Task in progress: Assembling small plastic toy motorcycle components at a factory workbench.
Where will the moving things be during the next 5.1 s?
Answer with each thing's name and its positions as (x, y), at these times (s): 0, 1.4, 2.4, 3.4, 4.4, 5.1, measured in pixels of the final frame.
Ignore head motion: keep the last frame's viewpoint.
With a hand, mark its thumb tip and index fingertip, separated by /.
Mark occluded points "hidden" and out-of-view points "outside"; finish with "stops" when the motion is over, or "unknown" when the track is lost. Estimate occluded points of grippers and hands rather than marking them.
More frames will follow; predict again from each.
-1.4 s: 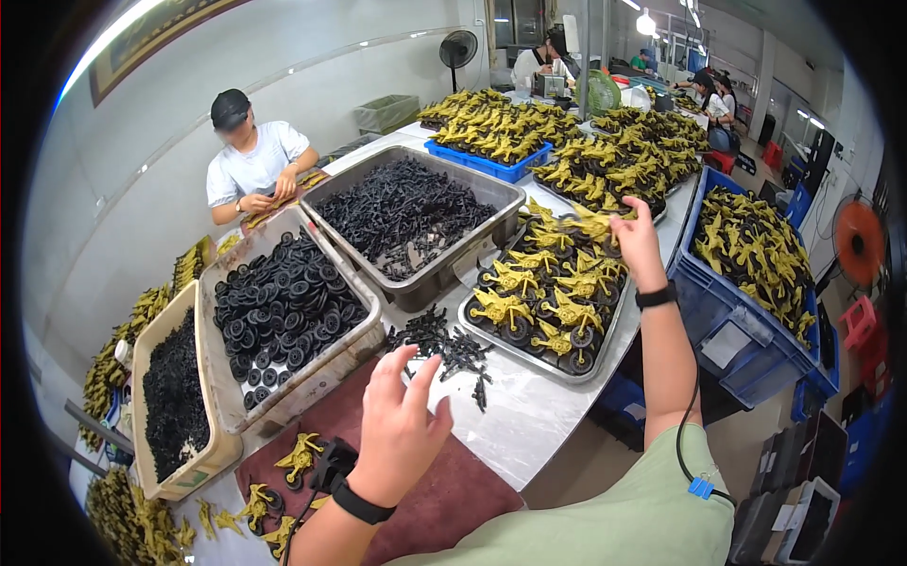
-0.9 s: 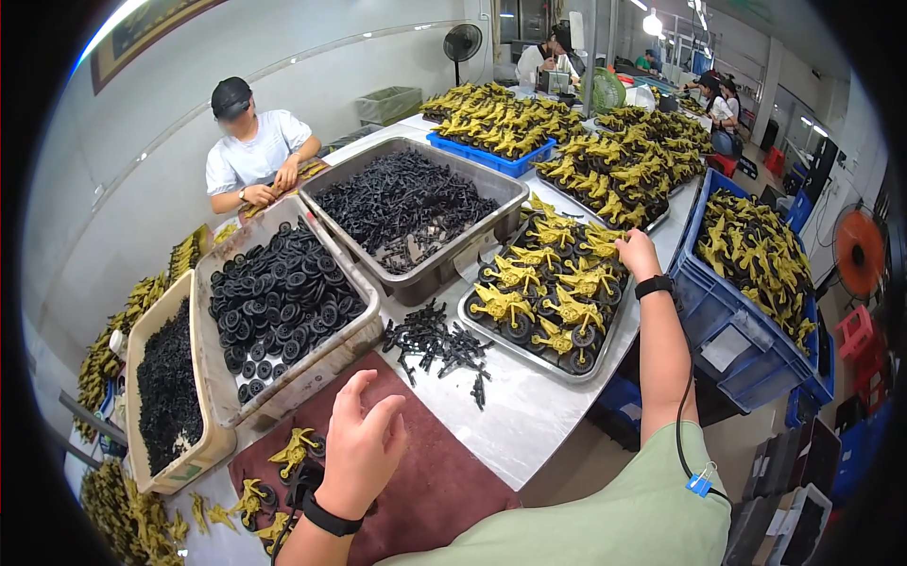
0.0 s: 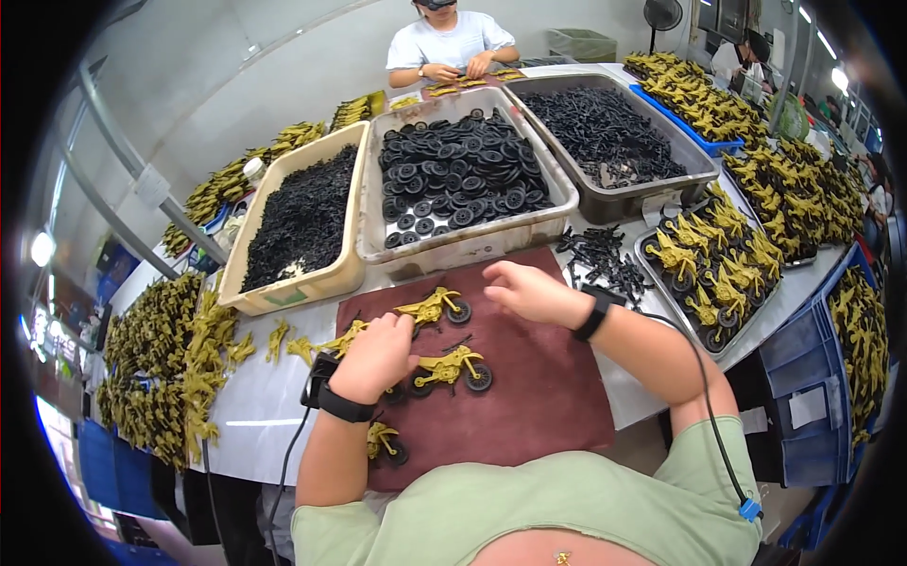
yellow toy motorcycle: (432, 308) (754, 255) hidden hidden hidden hidden
yellow toy motorcycle: (451, 369) (454, 364) (758, 198) hidden hidden hidden
yellow toy motorcycle: (344, 341) (344, 341) (344, 341) (363, 339) (485, 260) (729, 214)
yellow toy motorcycle: (372, 379) (372, 379) (372, 379) (372, 379) (373, 439) (427, 407)
yellow toy motorcycle: (380, 440) (380, 440) (380, 440) (380, 440) (370, 446) (413, 413)
left hand: (411, 362)/(407, 328) (436, 387)/(448, 347) (505, 321)/(514, 274) (351, 345)/(358, 316) (367, 459)/(357, 425) (403, 427)/(401, 384)
right hand: (486, 294)/(488, 276) (762, 272)/(763, 275) (767, 201)/(780, 195) (557, 250)/(551, 242) (504, 261)/(509, 261) (742, 214)/(750, 214)

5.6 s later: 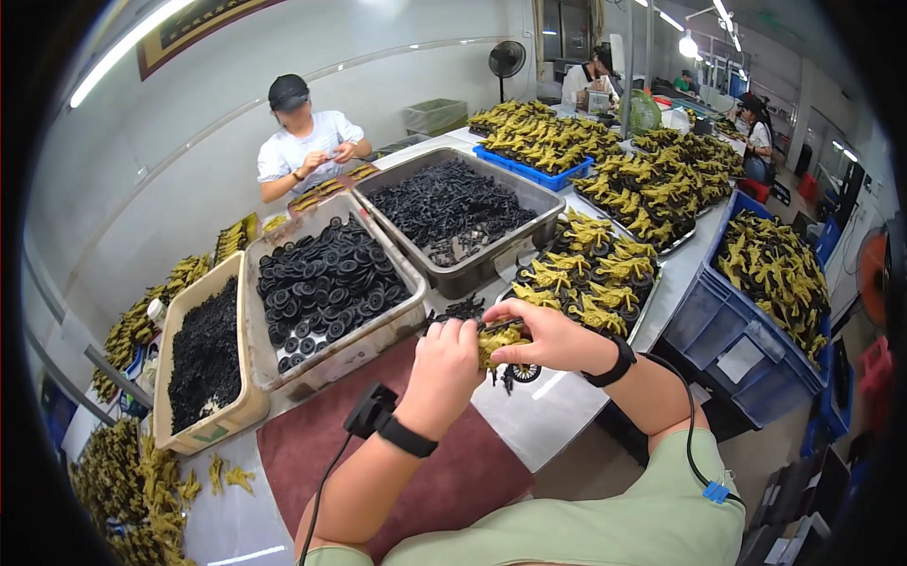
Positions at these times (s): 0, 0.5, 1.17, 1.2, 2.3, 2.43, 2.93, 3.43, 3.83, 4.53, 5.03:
yellow toy motorcycle: (500, 344) (577, 230) (567, 250) (566, 250) (558, 256) hidden hidden hidden hidden hidden hidden
yellow toy motorcycle: (499, 355) (580, 236) hidden hidden hidden hidden hidden hidden hidden hidden hidden
left hand: (476, 375)/(473, 325) (465, 370)/(457, 329) (422, 402)/(421, 383) (422, 402)/(420, 384) (405, 433)/(403, 420) (393, 446)/(390, 432) (336, 508)/(329, 494) (336, 559)/(322, 546) outside outside outside
right hand: (496, 359)/(487, 322) (573, 236)/(585, 227) (564, 250)/(582, 244) (563, 253)/(581, 247) (564, 253)/(560, 240) (594, 231)/(586, 223) (600, 228)/(590, 217) (474, 456)/(459, 436) (461, 421)/(458, 396) (451, 436)/(449, 418) (468, 438)/(464, 429)

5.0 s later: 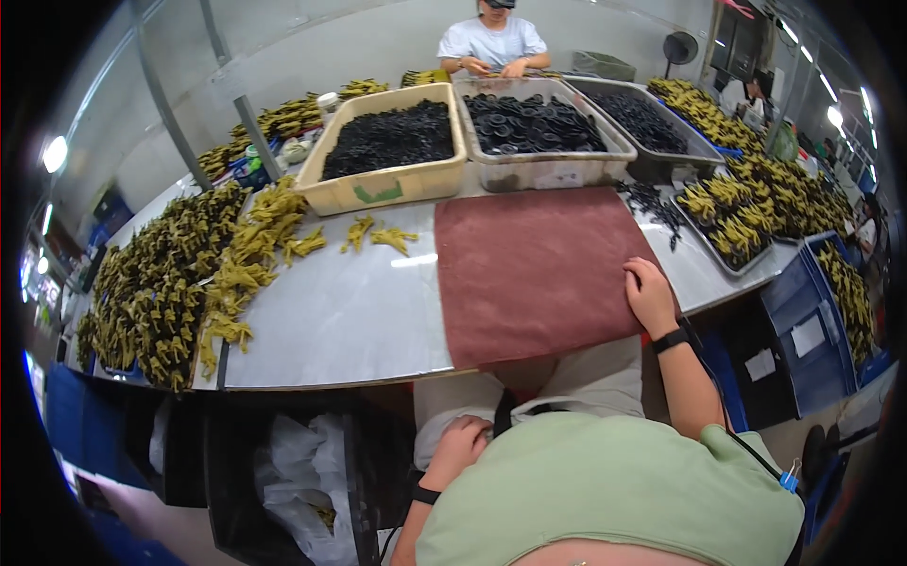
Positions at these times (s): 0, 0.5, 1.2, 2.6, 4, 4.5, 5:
teal and pink water bottle: hidden hidden hidden hidden (436, 420) (509, 391) (514, 356)
left hand: (484, 436)/(489, 425) (462, 419)/(465, 407) (528, 232)/(528, 216) (529, 288)/(529, 270) (461, 447)/(411, 404) (498, 450)/(493, 368) (543, 421)/(484, 356)
right hand: (631, 274)/(628, 267) (628, 272)/(625, 266) (623, 285)/(622, 276) (633, 290)/(630, 279) (470, 428)/(431, 375) (544, 422)/(502, 324) (518, 381)/(532, 277)

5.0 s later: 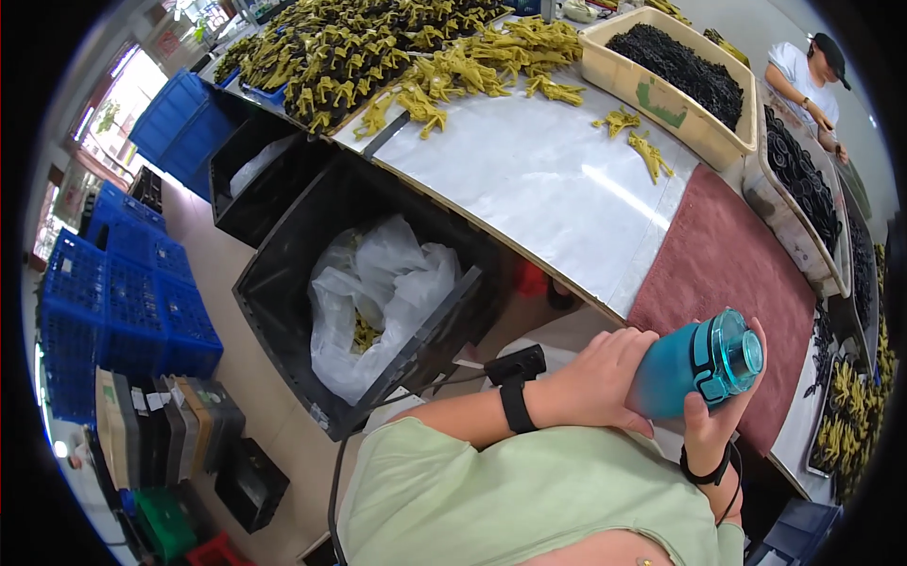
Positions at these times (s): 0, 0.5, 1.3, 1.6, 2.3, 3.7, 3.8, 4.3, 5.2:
teal and pink water bottle: (687, 368) (674, 381) (644, 462) (641, 460) (640, 459) (639, 458) (639, 457) (642, 446) (576, 280)
left hand: (640, 436)/(660, 338) (618, 447)/(657, 331) (629, 441)/(667, 432) (624, 442)/(660, 425) (618, 445)/(664, 405) (620, 442)/(665, 403) (619, 442)/(664, 403) (619, 429)/(657, 401) (574, 340)/(584, 250)
right hand: (689, 400)/(756, 321) (661, 430)/(725, 321) (648, 536)/(668, 506) (643, 533)/(666, 504) (641, 527)/(659, 507) (637, 521)/(665, 502) (642, 521)/(666, 504) (642, 522)/(667, 476) (689, 468)/(780, 373)

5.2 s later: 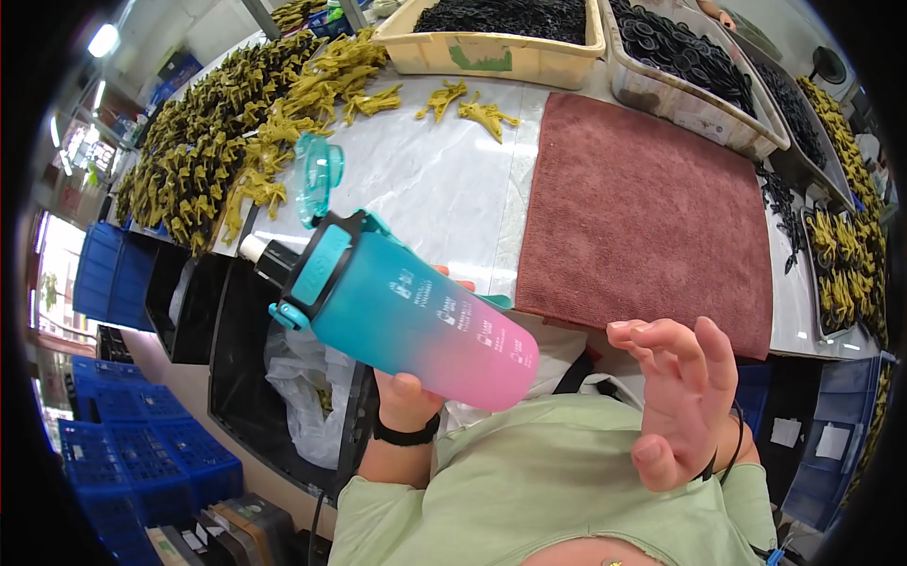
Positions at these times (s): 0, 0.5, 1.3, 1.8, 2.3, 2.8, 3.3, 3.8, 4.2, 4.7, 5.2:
teal and pink water bottle: (404, 314) (572, 421) (558, 463) (567, 472) (567, 470) (569, 468) (565, 470) (567, 469) (575, 465) (565, 470) (567, 471)
left hand: (407, 386)/(420, 269) (556, 423)/(576, 399) (533, 436)/(568, 445) (543, 444)/(582, 457) unknown
right hand: (619, 462)/(703, 312) (729, 486)/(719, 357) (725, 482)/(701, 391) (629, 529)/(749, 426) (610, 457)/(731, 441) (608, 445)/(720, 433) (605, 468)/(732, 427) (610, 488)/(747, 426) (624, 488)/(735, 418) (774, 458)/(644, 464) (734, 482)/(694, 414)

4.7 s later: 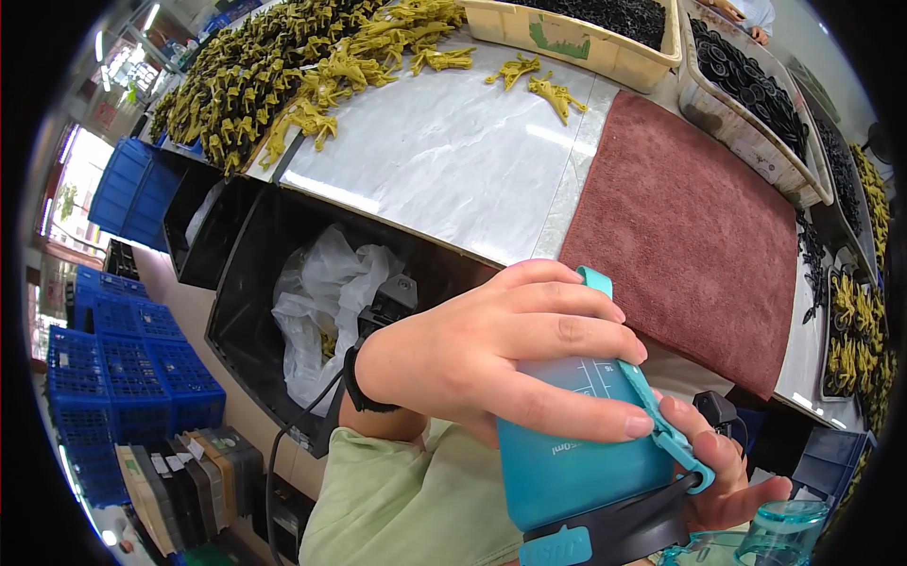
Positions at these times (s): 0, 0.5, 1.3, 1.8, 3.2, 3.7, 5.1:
teal and pink water bottle: (590, 451) (590, 453) (590, 453) (579, 449) (563, 240) hidden (540, 129)
right hand: (780, 480)/(672, 456) (740, 497)/(722, 417) (663, 506)/(775, 420) (714, 522)/(778, 397) (675, 325)/(672, 260) (723, 273)/(729, 245) (747, 287)/(749, 259)

